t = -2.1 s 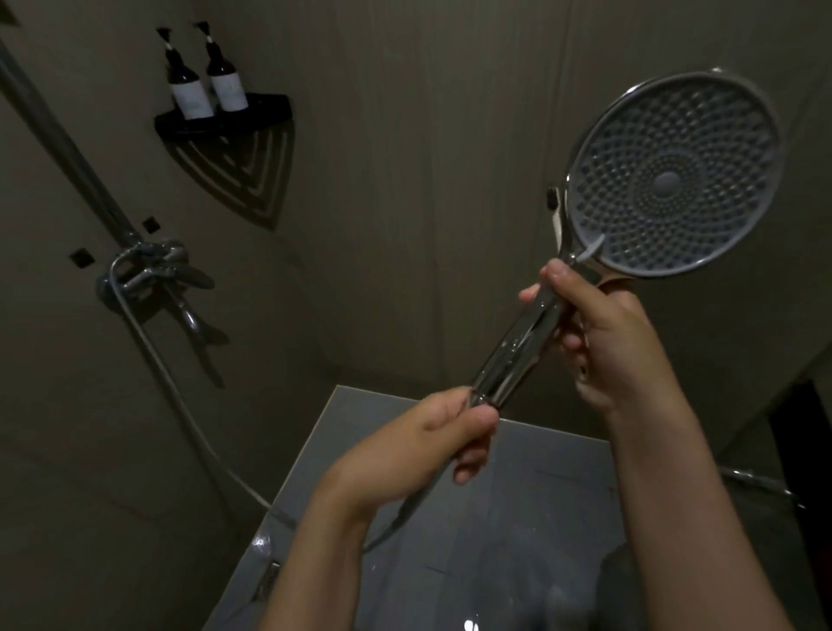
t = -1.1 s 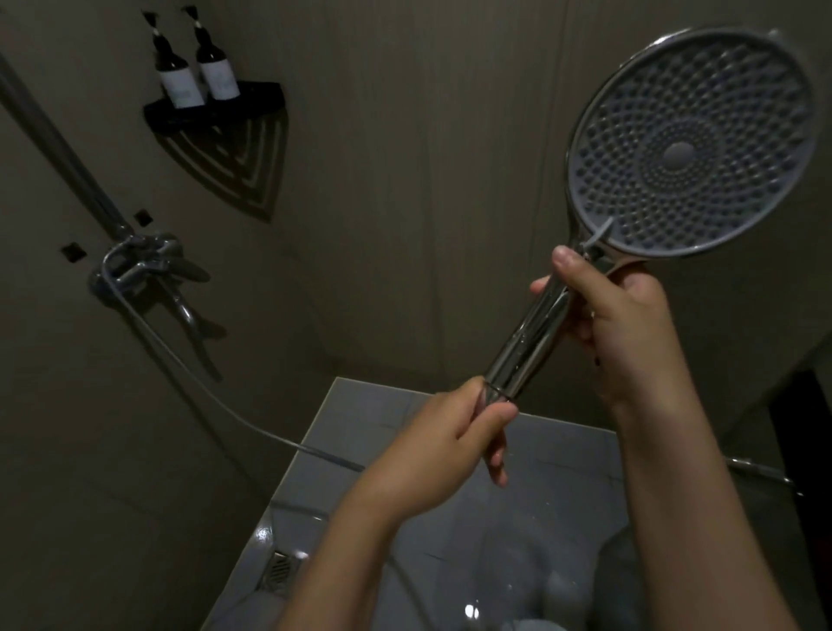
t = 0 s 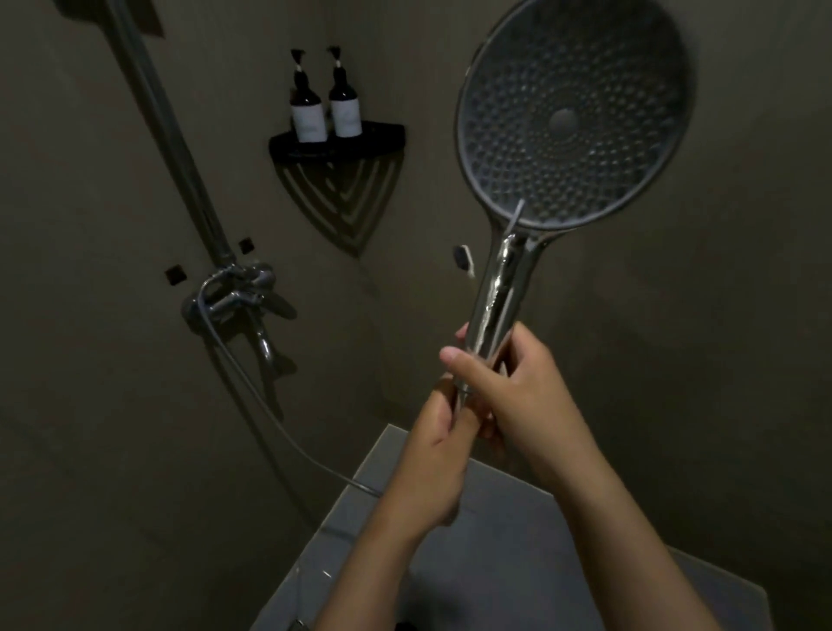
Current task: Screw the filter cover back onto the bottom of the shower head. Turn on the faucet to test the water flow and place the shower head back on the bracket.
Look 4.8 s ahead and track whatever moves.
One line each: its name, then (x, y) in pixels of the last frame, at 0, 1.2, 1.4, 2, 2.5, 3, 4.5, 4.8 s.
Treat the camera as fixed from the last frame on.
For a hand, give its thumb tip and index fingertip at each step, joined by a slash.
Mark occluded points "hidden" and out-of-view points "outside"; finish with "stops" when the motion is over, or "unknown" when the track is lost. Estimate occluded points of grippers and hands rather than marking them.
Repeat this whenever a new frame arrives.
chrome handheld shower head: (546, 169) (314, 203) (313, 203) (313, 210) (311, 208) (306, 213) (332, 222) (334, 230)
white toothbrush with black bristles: (469, 271) (283, 231) (288, 235) (287, 242) (285, 240) (286, 248) (296, 248) (309, 256)
left hand: (485, 389)/(497, 363) (241, 268)/(261, 267) (247, 267)/(253, 260) (245, 267)/(256, 261) (247, 275)/(262, 265) (245, 274)/(257, 270) (246, 291)/(261, 304) (272, 295)/(284, 311)
right hand: (443, 347)/(457, 337) (275, 269)/(285, 271) (278, 271)/(291, 275) (276, 279)/(290, 284) (274, 280)/(288, 284) (271, 284)/(288, 290) (285, 284)/(290, 276) (295, 292)/(302, 292)

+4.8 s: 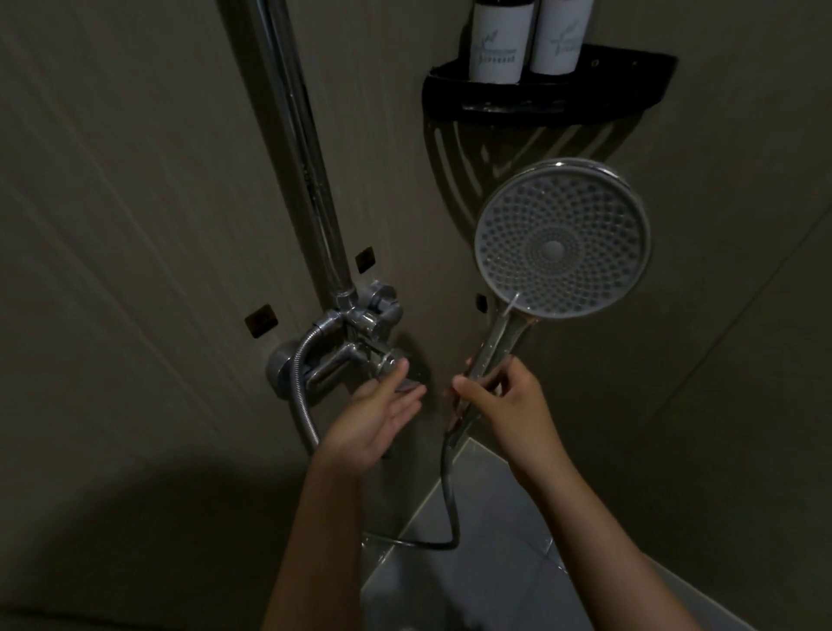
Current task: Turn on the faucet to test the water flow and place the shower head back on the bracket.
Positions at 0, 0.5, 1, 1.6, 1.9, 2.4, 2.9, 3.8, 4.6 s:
chrome handheld shower head: (542, 271) (569, 274) (580, 285) (576, 294) (561, 297) (547, 304) (551, 307) (592, 321) outside
white toothbrush with black bristles: (485, 311) hidden hidden hidden hidden hidden (562, 364) (597, 376) hidden
chrome faucet lever: (402, 376) (414, 377) (417, 378) (414, 377) (413, 378) (412, 381) (407, 381) (404, 381) (432, 402)
left hand: (406, 363)/(413, 374) (406, 359)/(412, 361) (402, 355)/(406, 368) (399, 348)/(403, 368) (399, 353)/(405, 372) (401, 355)/(408, 374) (397, 350)/(404, 367) (395, 356)/(401, 378) (634, 491)/(637, 485)
right hand: (457, 380)/(466, 374) (508, 387)/(533, 389) (526, 394)/(555, 405) (523, 405)/(547, 412) (514, 407)/(542, 414) (501, 410)/(525, 409) (503, 408)/(528, 411) (519, 415)/(556, 421) (787, 586)/outside

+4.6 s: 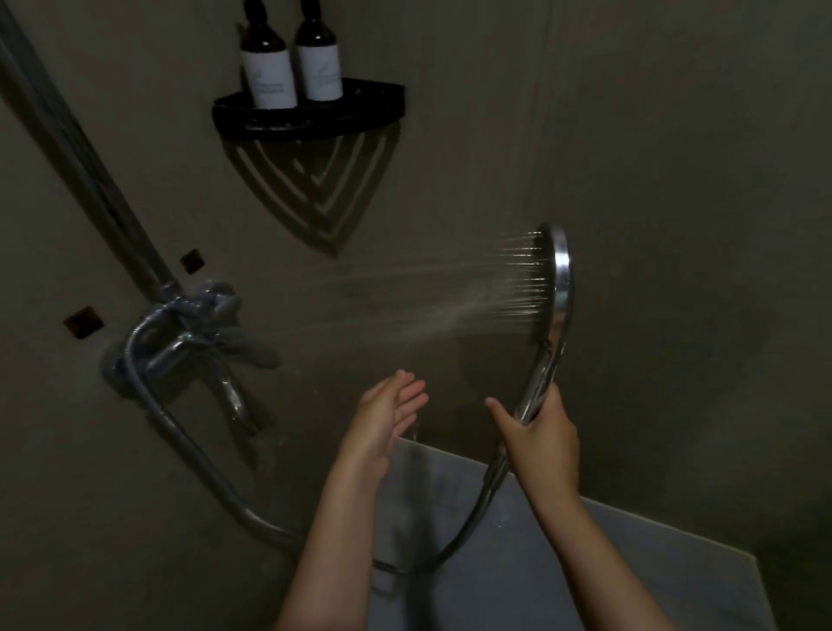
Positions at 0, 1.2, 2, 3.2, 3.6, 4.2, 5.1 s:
chrome handheld shower head: (553, 316) outside hidden outside hidden hidden outside
left hand: (404, 374)/(417, 376) outside unknown
right hand: (485, 398)/(518, 400) outside outside outside outside outside outside

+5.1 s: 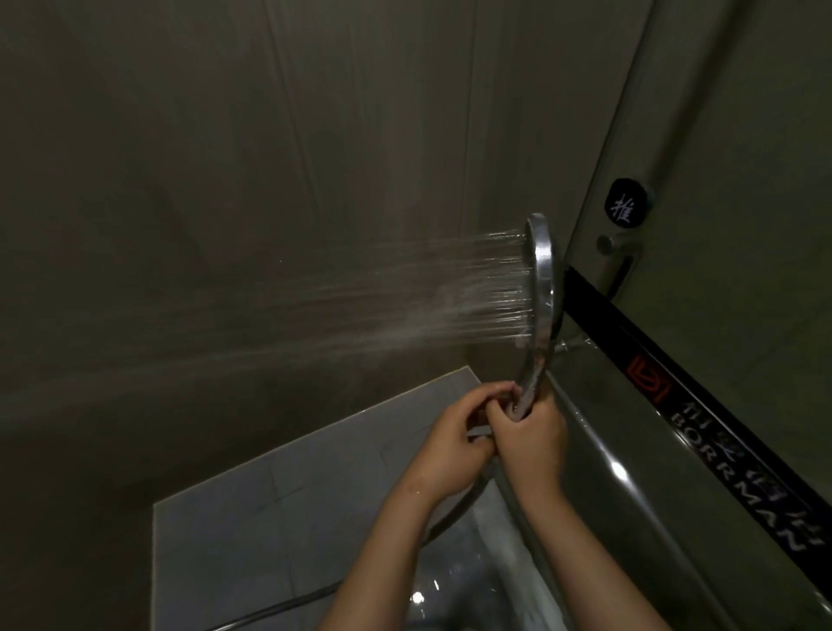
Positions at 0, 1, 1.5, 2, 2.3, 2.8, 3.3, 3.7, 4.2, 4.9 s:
chrome handheld shower head: (542, 314) (407, 286) (218, 293) outside outside outside outside outside outside outside
white toothbrush with black bristles: hidden hidden hidden (32, 348) outside outside outside outside hidden hidden
left hand: (499, 437)/(515, 389) (408, 406)/(405, 357) (230, 415)/(196, 365) outside outside outside outside outside outside outside
right hand: (488, 403)/(497, 400) (396, 372)/(406, 360) (201, 376)/(231, 364) outside/(29, 400) outside outside outside outside outside outside

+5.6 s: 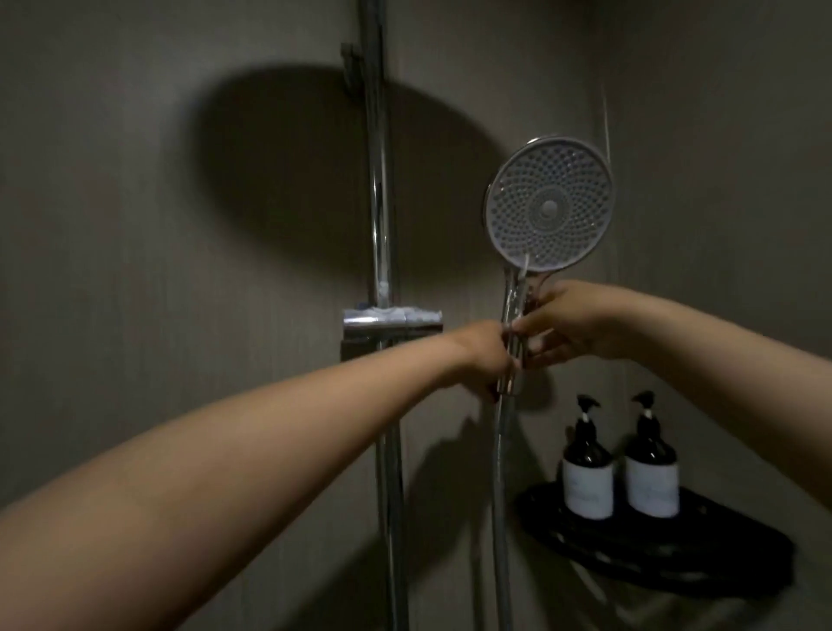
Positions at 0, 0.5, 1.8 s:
chrome handheld shower head: (538, 237) (489, 117) (437, 167)
left hand: (516, 369)/(517, 364) (462, 242)/(466, 243) (442, 267)/(436, 265)
right hand: (513, 330)/(508, 332) (464, 207)/(466, 211) (431, 249)/(435, 257)

